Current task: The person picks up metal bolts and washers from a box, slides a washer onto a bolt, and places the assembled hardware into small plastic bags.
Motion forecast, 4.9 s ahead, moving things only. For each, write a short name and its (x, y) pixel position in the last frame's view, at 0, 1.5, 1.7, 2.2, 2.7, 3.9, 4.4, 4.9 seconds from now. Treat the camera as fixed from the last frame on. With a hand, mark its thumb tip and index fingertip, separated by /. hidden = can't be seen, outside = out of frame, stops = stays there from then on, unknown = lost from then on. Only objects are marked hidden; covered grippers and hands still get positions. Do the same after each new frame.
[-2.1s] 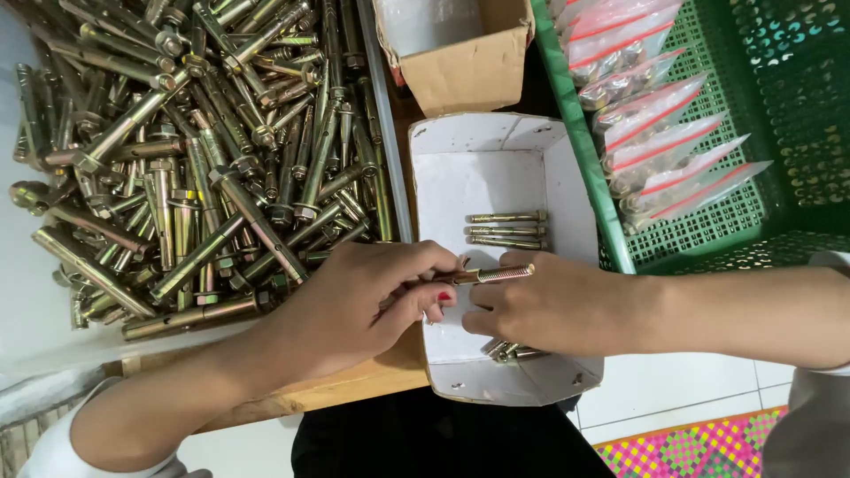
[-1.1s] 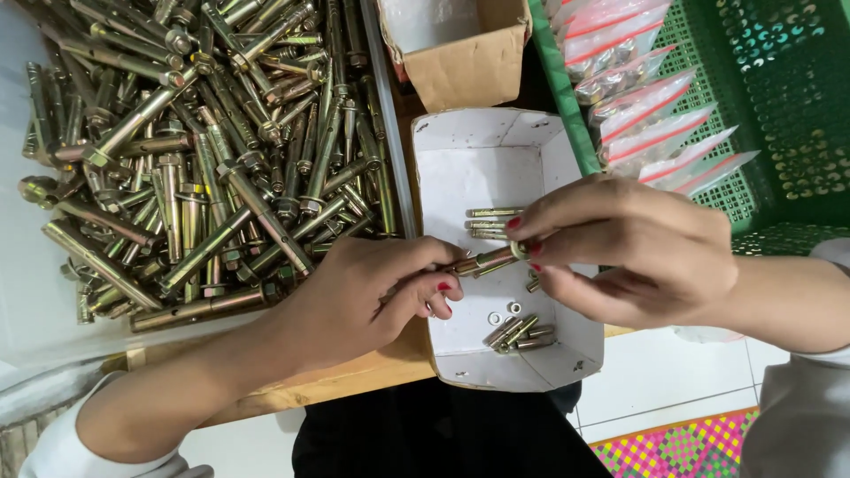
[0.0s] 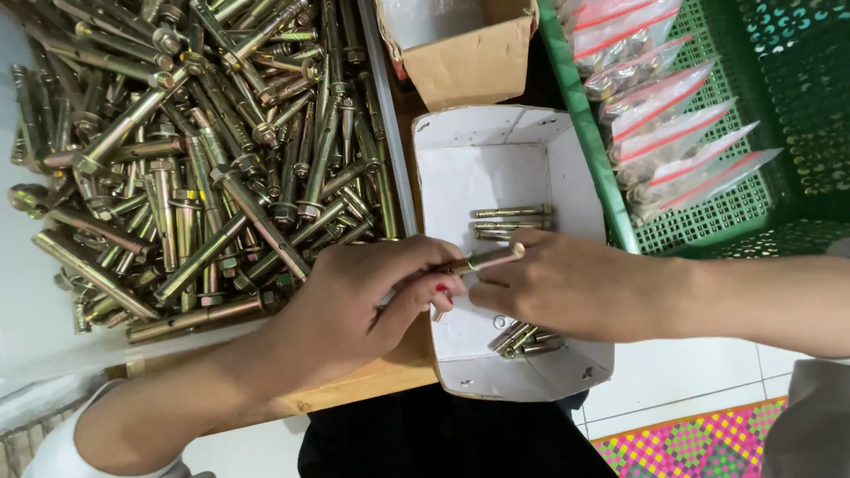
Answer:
threaded anchor bolt with sleeve: (475, 263) (505, 281) (507, 281) (503, 275) (463, 247) (481, 266) stops
thin metal ring: (471, 264) (498, 281) (500, 281) (496, 276) hidden hidden hidden hidden
short metal sleeve: hidden (576, 280) (579, 277) (519, 272) (469, 242) (492, 263) stops
flat metal washer: hidden (524, 293) (524, 293) (524, 293) hidden (519, 258) (506, 254) (508, 257)
left hand: (449, 285)/(461, 278) (462, 302)/(466, 286) (461, 302)/(468, 287) (457, 299)/(466, 281) (444, 274)/(451, 266) (450, 283)/(455, 276) stops
right hand: (536, 277)/(491, 301) (595, 289)/(602, 269) (602, 284)/(610, 269) (515, 294)/(509, 257) (524, 271)/(522, 290) (536, 266)/(536, 256) (523, 244)/(525, 231) (559, 271)/(557, 280)

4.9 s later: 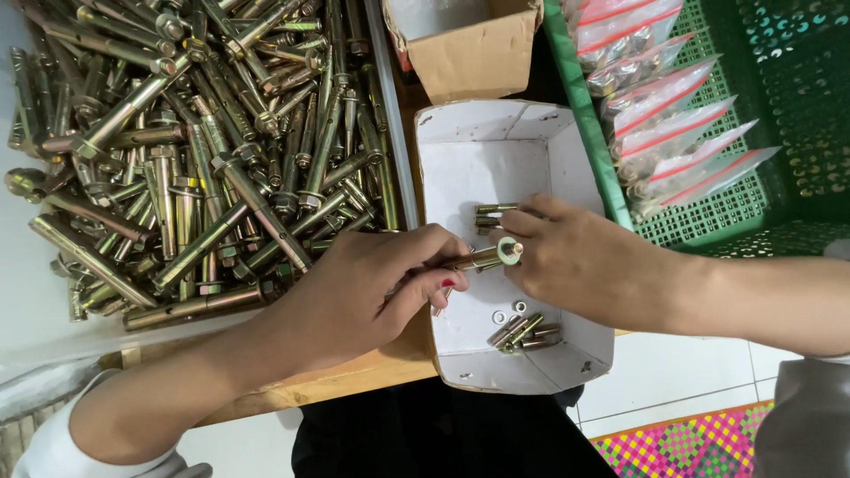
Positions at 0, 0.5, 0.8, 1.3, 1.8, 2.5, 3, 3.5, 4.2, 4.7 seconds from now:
threaded anchor bolt with sleeve: (475, 259) (480, 261) (488, 270) (494, 271) (496, 269) stops
short metal sleeve: (487, 256) (485, 261) (498, 269) (505, 269) (509, 267) (513, 272) stops
flat metal washer: (509, 250) (505, 256) (521, 267) (528, 264) (531, 262) (536, 271) stops
small hex nut: hidden hidden (560, 257) (554, 260) (554, 262) (548, 270) (556, 267) (559, 267) (546, 267) (545, 265)
left hand: (450, 276)/(456, 263) (453, 278)/(462, 272) (459, 294)/(456, 271) stops
right hand: (557, 267)/(555, 276) (546, 270)/(539, 271) (578, 307)/(562, 285) (569, 278)/(569, 256) (565, 278)/(556, 253) (592, 307)/(558, 246) (583, 275)/(563, 257) (577, 286)/(563, 255) (575, 304)/(585, 258) (581, 313)/(578, 252)

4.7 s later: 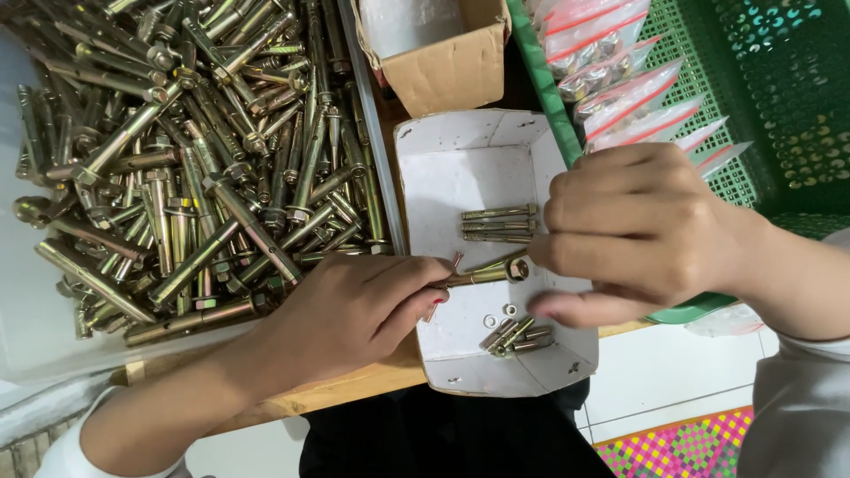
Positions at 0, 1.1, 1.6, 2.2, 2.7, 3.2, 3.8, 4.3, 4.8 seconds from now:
threaded anchor bolt with sleeve: (478, 276) (478, 278) (478, 278) (478, 277) (479, 278) (479, 275) (474, 275) (489, 204) (493, 210)
short metal sleeve: (490, 275) (490, 277) (490, 277) (490, 276) (494, 278) (494, 271) (485, 270) (502, 199) hidden
left hand: (436, 295)/(442, 283) (435, 297)/(443, 282) (438, 296)/(444, 284) (438, 296)/(446, 281) (437, 297)/(442, 282) (438, 295)/(444, 283) (439, 294)/(442, 282) (432, 288)/(455, 256) (433, 294)/(454, 268)
right hand: (539, 314)/(540, 254) (549, 273)/(547, 252) (536, 291)/(551, 266) (544, 304)/(545, 259) (538, 274)/(536, 253) (519, 289)/(518, 250) (500, 275)/(490, 252) (529, 175)/(549, 195) (536, 197)/(541, 214)

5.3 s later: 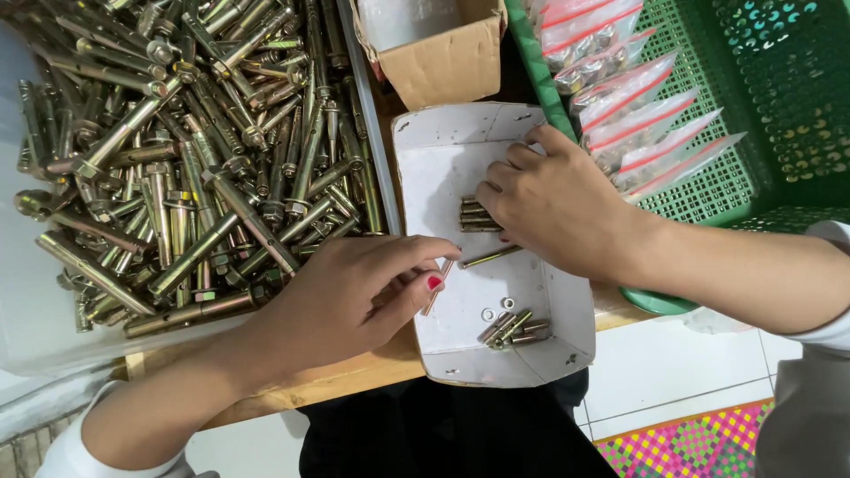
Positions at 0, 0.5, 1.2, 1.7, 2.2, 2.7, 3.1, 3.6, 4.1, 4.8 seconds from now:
threaded anchor bolt with sleeve: (489, 180) (487, 156) stops
gold threaded bolt: (494, 255) (484, 247) (469, 242) (452, 230) (450, 226) (457, 211) (445, 199) (443, 201) (445, 194) (446, 214)
slotted metal sleeve: hidden hidden hidden hidden hidden hidden (514, 187) (525, 170) (519, 175) (517, 199)
bunch of assembled anchor bolts: (485, 215) (482, 184) (489, 178) stops
left hand: (431, 284)/(453, 261) (432, 286)/(450, 267) (443, 285)/(434, 229) (414, 251)/(430, 226) (409, 248)/(431, 234) (402, 244)/(424, 233) (390, 238)/(403, 215) (383, 234)/(399, 211) (378, 231)/(387, 207) (422, 253)/(425, 223)
right hand: (512, 205)/(516, 202) (504, 215)/(499, 221) (503, 225)/(507, 230) (481, 253)/(483, 221) (500, 323)/(518, 321) (501, 314)/(503, 317) (516, 181)/(504, 175) (565, 166)/(522, 171) (546, 156)/(503, 170) (542, 193)/(505, 181)

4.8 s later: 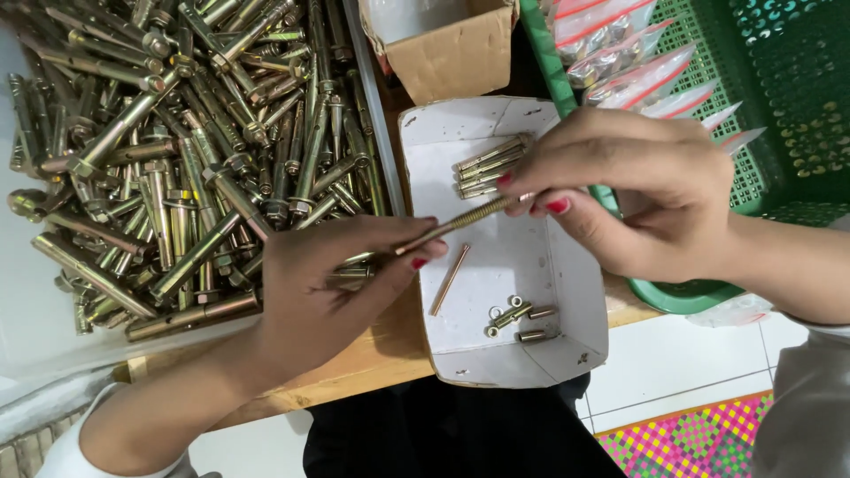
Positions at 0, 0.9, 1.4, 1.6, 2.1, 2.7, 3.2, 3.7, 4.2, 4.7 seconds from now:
gold threaded bolt: (454, 224) (462, 289) (474, 273) (473, 268) (465, 273) (470, 263) (477, 276) stops
slotted metal sleeve: (525, 202) (456, 286) (447, 273) (449, 271) (444, 273) (445, 268) (449, 275) stops
small zip bag of hardware: (738, 141) (738, 141) (738, 141) (726, 162) (709, 190) (692, 161) stops
left hand: (424, 256)/(428, 225) (454, 307)/(465, 265) (446, 283)/(461, 282) (446, 284)/(457, 275) (444, 283)/(454, 283) (443, 286)/(452, 273) (449, 287)/(459, 278) (449, 291)/(452, 271) (450, 294)/(446, 277) (453, 297)/(447, 279)
right hand: (551, 196)/(511, 183) (487, 346)/(499, 307) (572, 289)/(511, 239) (681, 165)/(644, 170) (704, 214)/(702, 214) (644, 238)/(617, 221) (496, 298)/(512, 302) (476, 300)/(471, 299) (500, 274)/(493, 276) (552, 293)/(552, 319)

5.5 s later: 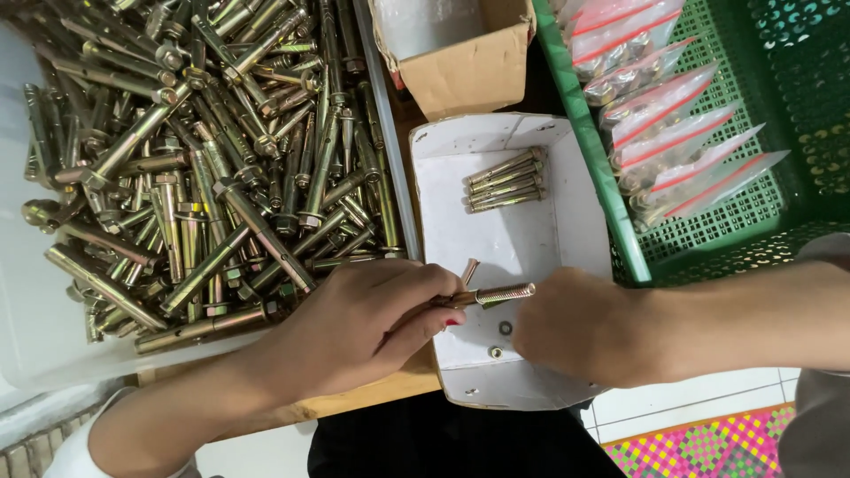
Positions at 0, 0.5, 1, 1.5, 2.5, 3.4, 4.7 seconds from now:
gold threaded bolt: (486, 295) (474, 279) (472, 277) (469, 280) (439, 261) (448, 272) (455, 283)
slotted metal sleeve: (461, 299) (450, 288) (448, 288) (444, 288) hidden hidden hidden
short metal sleeve: hidden (538, 150) (528, 259) (495, 283) (444, 258) (458, 267) (468, 279)
flat silver washer: hidden (516, 342) (516, 342) (516, 342) (516, 342) hidden (495, 263)
left hand: (460, 318)/(445, 308) (452, 313)/(448, 298) (450, 312)/(453, 300) (444, 308)/(452, 302) (428, 289)/(441, 282) (439, 298)/(446, 283) (442, 308)/(448, 305)
right hand: (582, 339)/(575, 358) (547, 151)/(577, 168) (550, 251)/(554, 228) (519, 283)/(515, 264) (509, 291)/(486, 302) (516, 314)/(514, 325) (520, 271)/(522, 243)

